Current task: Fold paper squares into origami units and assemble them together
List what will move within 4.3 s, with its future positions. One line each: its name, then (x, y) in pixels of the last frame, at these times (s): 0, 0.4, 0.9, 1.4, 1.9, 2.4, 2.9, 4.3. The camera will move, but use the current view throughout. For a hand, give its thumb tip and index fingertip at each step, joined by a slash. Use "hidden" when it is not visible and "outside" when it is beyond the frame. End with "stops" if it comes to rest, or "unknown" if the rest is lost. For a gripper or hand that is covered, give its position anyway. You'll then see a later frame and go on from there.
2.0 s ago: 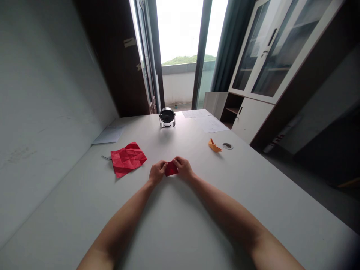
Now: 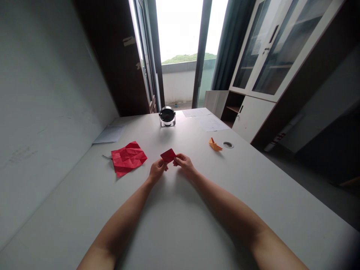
small folded red origami piece: (168, 156) (170, 156) (170, 159) (169, 161) (167, 164) (168, 164) (170, 166) (166, 157)
right hand: (175, 158)/(175, 159) (175, 158)/(176, 158) (174, 158)/(175, 160) (172, 161)/(172, 162) (171, 162)/(172, 164) (172, 160)/(173, 163) (171, 162)/(172, 164) (170, 164)/(174, 168)

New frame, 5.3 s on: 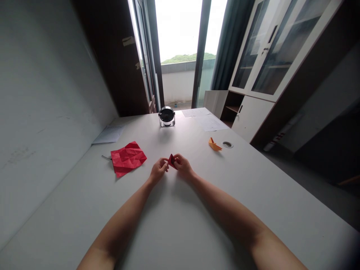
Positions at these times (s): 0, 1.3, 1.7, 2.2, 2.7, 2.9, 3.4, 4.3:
left hand: (169, 163)/(169, 161) (168, 163)/(167, 158) (166, 162)/(167, 162) (166, 161)/(166, 163) (163, 160)/(163, 162) (163, 159)/(163, 161) (162, 159)/(163, 161) (167, 163)/(169, 164)

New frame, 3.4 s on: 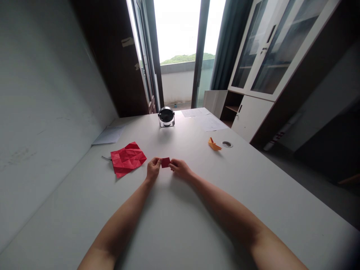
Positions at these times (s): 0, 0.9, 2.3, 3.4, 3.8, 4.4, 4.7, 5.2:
left hand: (162, 159)/(163, 161) (167, 163)/(168, 164) (155, 158)/(156, 159) (158, 161)/(159, 156) (164, 163)/(165, 161) (167, 165)/(168, 166) (168, 166)/(168, 168) (167, 164)/(167, 164)
right hand: (170, 165)/(172, 168) (170, 163)/(169, 165) (176, 159)/(176, 160) (170, 164)/(172, 166) (172, 161)/(172, 163) (171, 164)/(171, 164) stops

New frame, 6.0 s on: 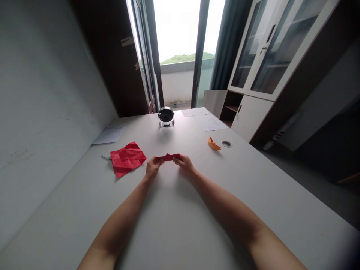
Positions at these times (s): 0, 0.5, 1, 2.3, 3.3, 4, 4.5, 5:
small folded red origami piece: (168, 157) (177, 158) (170, 159) (189, 150) (211, 146) stops
creased red paper square: (128, 159) (128, 159) (128, 159) (128, 159) (128, 159) (128, 158) (146, 157) (167, 162)
left hand: (163, 160)/(163, 160) (170, 163)/(170, 163) (167, 162)/(168, 161) (160, 161)/(163, 157) (155, 160)/(158, 158) (144, 161)/(139, 155) (158, 161)/(160, 155) (168, 167)/(170, 160)
right hand: (173, 159)/(172, 160) (171, 160)/(174, 166) (178, 153)/(179, 162) (198, 153)/(197, 154) (217, 149)/(219, 149) (210, 150)/(209, 150) (205, 152)/(205, 153) (200, 153)/(199, 155)

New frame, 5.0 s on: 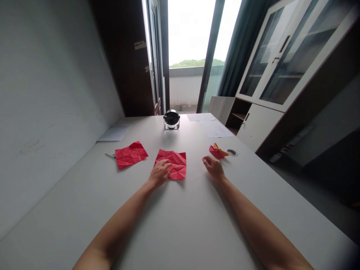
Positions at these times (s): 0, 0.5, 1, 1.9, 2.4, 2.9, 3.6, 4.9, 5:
left hand: (171, 171)/(173, 164) (168, 170)/(169, 165) (169, 172)/(167, 162) (170, 172)/(168, 163) (167, 169)/(165, 162) (168, 170)/(169, 162) (167, 170)/(164, 161) (159, 166)/(160, 157) (159, 166)/(159, 156)
right hand: (204, 160)/(203, 161) (177, 166)/(174, 160) (175, 171)/(174, 162) (178, 169)/(177, 159) (179, 169)/(178, 161) (178, 166)/(178, 157) (179, 168)/(179, 160) (182, 166)/(182, 155) (182, 166)/(182, 155)

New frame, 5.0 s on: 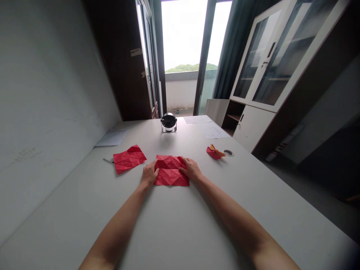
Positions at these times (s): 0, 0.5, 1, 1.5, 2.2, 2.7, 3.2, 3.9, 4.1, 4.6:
left hand: (157, 169)/(158, 159) (157, 167)/(155, 156) (156, 166)/(158, 161) (157, 168)/(158, 167) (159, 167)/(161, 167) (168, 176)/(170, 169) (169, 177)/(169, 166) (166, 173)/(164, 165) (171, 176)/(170, 166) (166, 173)/(163, 164)
right hand: (180, 168)/(180, 157) (181, 168)/(179, 157) (183, 165)/(183, 152) (184, 162)/(181, 160) (188, 167)/(182, 167) (181, 163)/(181, 168) (172, 176)/(170, 166) (178, 169)/(180, 161) (176, 168)/(176, 160) (176, 171)/(175, 163)

